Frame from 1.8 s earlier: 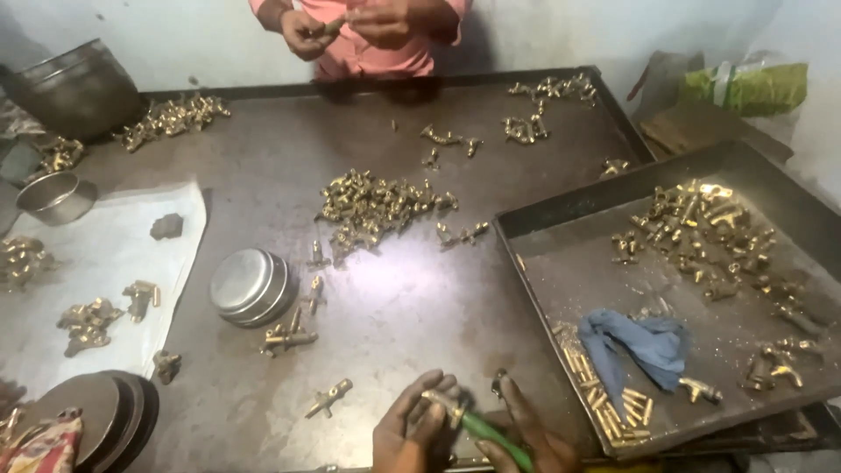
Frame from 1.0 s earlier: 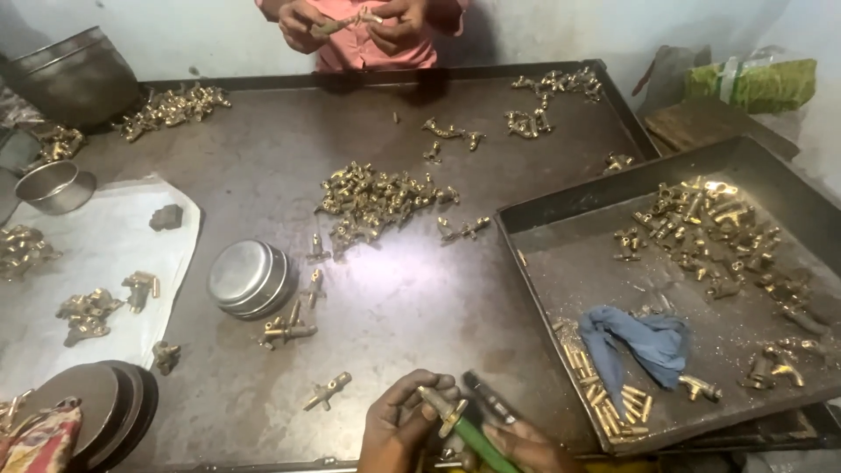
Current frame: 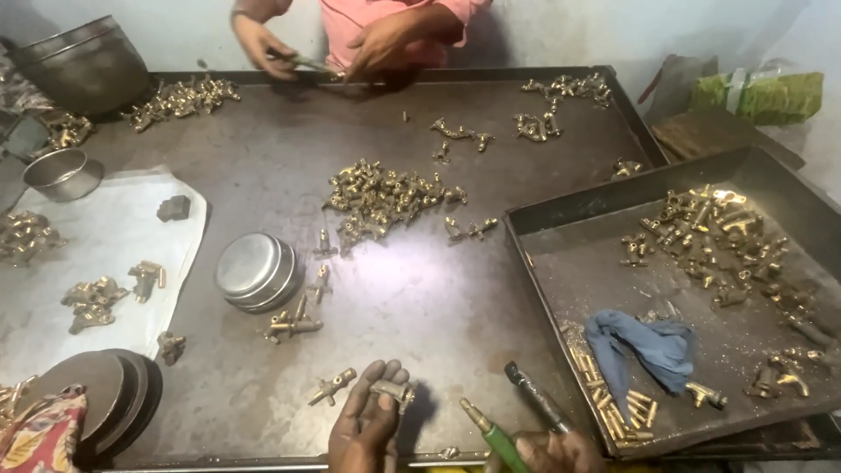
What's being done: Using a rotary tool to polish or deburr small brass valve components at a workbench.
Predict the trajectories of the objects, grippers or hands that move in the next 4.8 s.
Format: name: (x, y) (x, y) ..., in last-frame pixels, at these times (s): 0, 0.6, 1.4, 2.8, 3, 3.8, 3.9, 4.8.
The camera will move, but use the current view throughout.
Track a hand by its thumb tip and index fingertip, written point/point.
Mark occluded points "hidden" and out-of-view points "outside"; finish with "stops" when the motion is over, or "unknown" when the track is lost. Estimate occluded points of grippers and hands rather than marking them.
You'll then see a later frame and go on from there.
green-handled tool: (502, 444) (506, 431) (513, 430) hidden hidden (508, 438) (493, 440) (514, 436)
brass valve: (393, 393) (404, 396) (432, 396) (375, 349) (405, 365) (459, 407) (460, 414) (208, 327)
left hand: (390, 397)/(382, 368) (401, 399)/(393, 371) (424, 399)/(425, 372) (387, 368)/(373, 331) (401, 370)/(391, 334) (447, 407)/(449, 378) (451, 409)/(455, 385) (202, 359)/(209, 330)
right hand: (521, 445)/(508, 463) (510, 441)/(526, 411) (513, 428)/(539, 368) unknown

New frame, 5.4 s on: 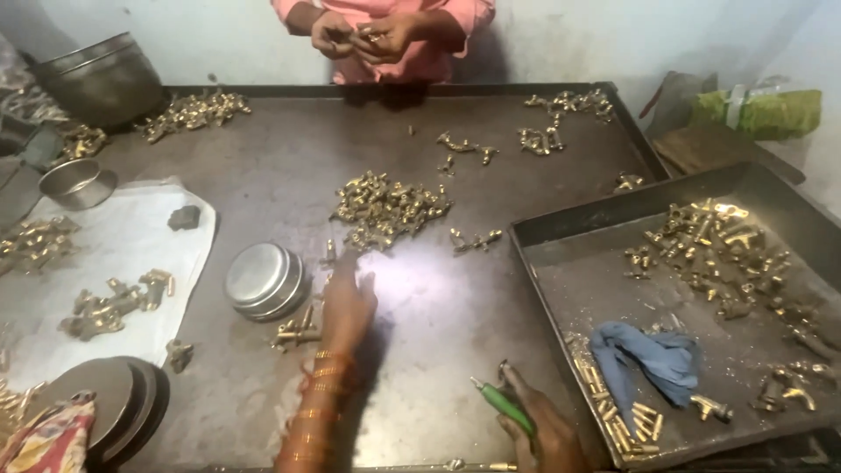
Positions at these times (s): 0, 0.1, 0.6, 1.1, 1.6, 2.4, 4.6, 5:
green-handled tool: (506, 406) (503, 405) (505, 403) (554, 417) (531, 426) (528, 445) (490, 440) (469, 457)
brass valve: hidden hidden (479, 347) (525, 379) (492, 376) (415, 412) (441, 439) (437, 415)
left hand: (366, 276)/(353, 251) (354, 259)/(347, 239) (421, 327)/(427, 324) (519, 380)/(525, 363) (482, 392)/(487, 383) (430, 415)/(412, 375) (476, 424)/(468, 416) (406, 376)/(428, 365)
right hand: (503, 412)/(508, 367) (503, 414)/(507, 370) (499, 416)/(509, 362) (553, 430)/(584, 377) (542, 437)/(559, 376) (527, 450)/(549, 395) (507, 464)/(527, 392) outside/(503, 396)

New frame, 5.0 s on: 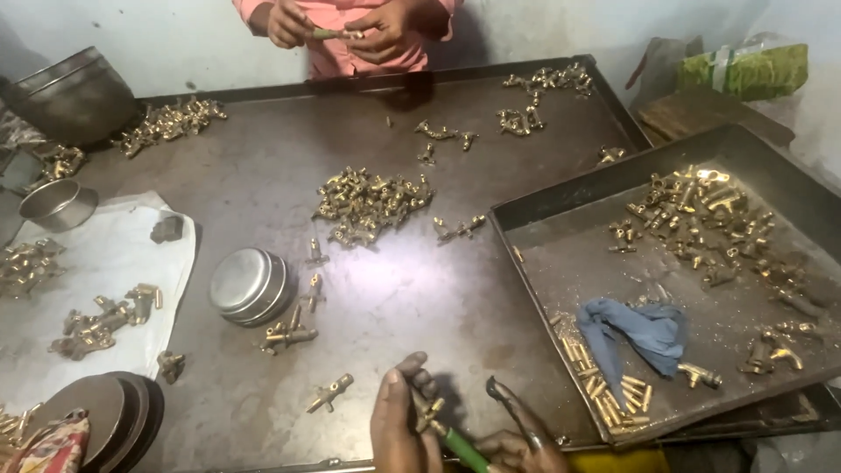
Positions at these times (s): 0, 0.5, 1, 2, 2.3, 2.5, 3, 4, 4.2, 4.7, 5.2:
green-handled tool: (463, 448) (484, 441) (480, 449) (506, 438) (488, 443) (493, 439) (498, 428) (492, 396) (493, 391) (507, 402) (511, 414)
brass valve: (426, 410) (448, 408) (447, 419) (423, 396) (452, 420) (447, 411) (416, 402) hidden hidden hidden hidden
brass valve: (315, 252) (315, 252) (315, 252) (315, 252) (315, 252) (315, 252) (315, 252) (354, 269) (359, 272) (456, 367) (462, 382)
left hand: (392, 374)/(416, 361) (427, 394)/(433, 367) (439, 417)/(443, 390) (414, 396)/(406, 357) (442, 413)/(446, 385) (439, 411)/(442, 382) (399, 400)/(403, 376) (332, 266)/(331, 252) (385, 290)/(377, 289) (424, 355)/(444, 358) (474, 398)/(451, 357)
right hand: (486, 463)/(494, 385) (504, 442)/(495, 376) (504, 447)/(491, 387) (509, 447)/(527, 378) (509, 434)/(509, 379) (502, 443)/(505, 384) (506, 430)/(504, 366) (494, 410)/(494, 367) (495, 406)/(494, 363) (507, 411)/(517, 360) (509, 419)/(518, 361)

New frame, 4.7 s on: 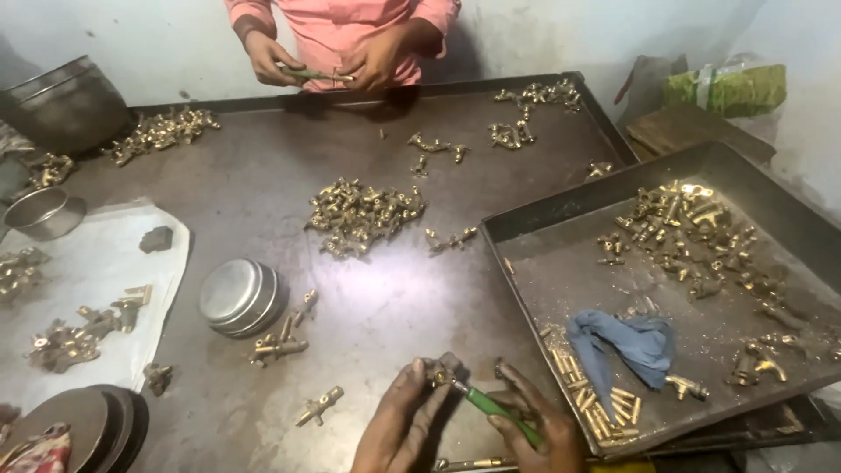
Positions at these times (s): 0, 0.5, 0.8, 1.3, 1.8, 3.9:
green-handled tool: (497, 410) (499, 423) (491, 456) (463, 454) (499, 472) (454, 456)
brass valve: (443, 376) (449, 391) (438, 418) (438, 463) hidden (428, 427)
left hand: (412, 364)/(432, 367) (462, 407)/(440, 366) (429, 410)/(414, 373) (459, 457)/(454, 435) (480, 457)/(481, 457) (405, 390)/(421, 383)
right hand: (497, 419)/(506, 368) (497, 428)/(506, 369) (502, 438)/(500, 385) (484, 465)/(491, 389) (484, 454)/(488, 389) (473, 472)/(483, 398)

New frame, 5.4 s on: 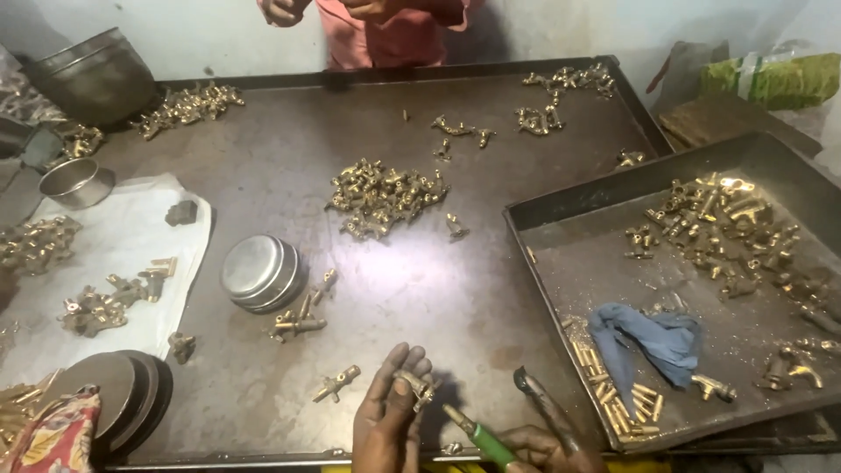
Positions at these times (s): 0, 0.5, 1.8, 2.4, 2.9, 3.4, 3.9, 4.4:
green-handled tool: (489, 443) (491, 443) (507, 391) (512, 391) (515, 393) (507, 401) (526, 421) (508, 428)
brass valve: (415, 388) (457, 414) hidden hidden hidden hidden hidden hidden
brass valve: hidden hidden hidden hidden (414, 278) (449, 368) (477, 402) (424, 399)
left hand: (403, 380)/(403, 351) (448, 408)/(451, 381) (320, 308)/(307, 286) (394, 230)/(380, 214) (428, 282)/(415, 266) (430, 354)/(451, 361) (462, 389)/(475, 392) (434, 405)/(425, 365)
right hand: (510, 461)/(529, 378) (512, 451)/(527, 374) (518, 405)/(531, 349) (517, 400)/(529, 359) (519, 401)/(528, 355) (519, 417)/(534, 353) (524, 429)/(524, 365) (531, 428)/(531, 376)

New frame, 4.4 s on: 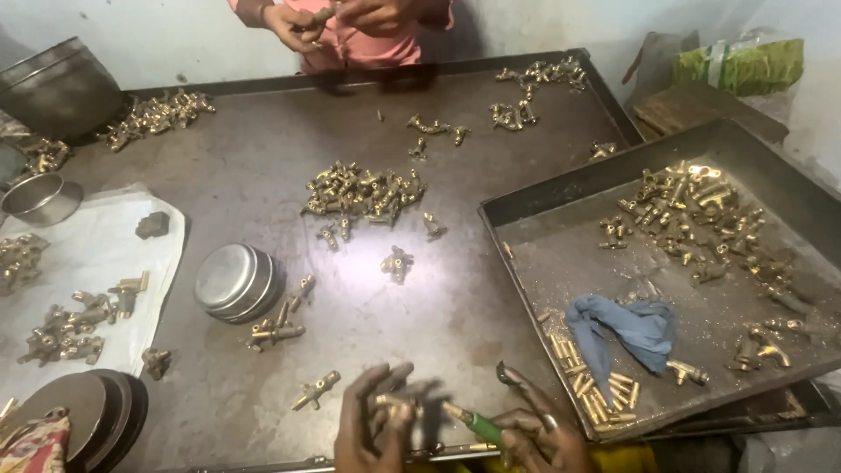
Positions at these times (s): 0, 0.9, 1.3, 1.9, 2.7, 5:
green-handled tool: (484, 428) (475, 449) (488, 453) (484, 451) (463, 429) (472, 421)
brass valve: (397, 405) (442, 441) hidden hidden (427, 428) (405, 378)
left hand: (407, 410)/(397, 370) (469, 424)/(467, 419) (479, 437)/(480, 432) (472, 437)/(483, 445) (455, 409)/(450, 404) (399, 381)/(392, 349)
right hand: (505, 427)/(506, 375) (495, 440)/(486, 389) (483, 404)/(480, 346) (478, 403)/(457, 365) (483, 443)/(495, 376) (488, 433)/(505, 362)

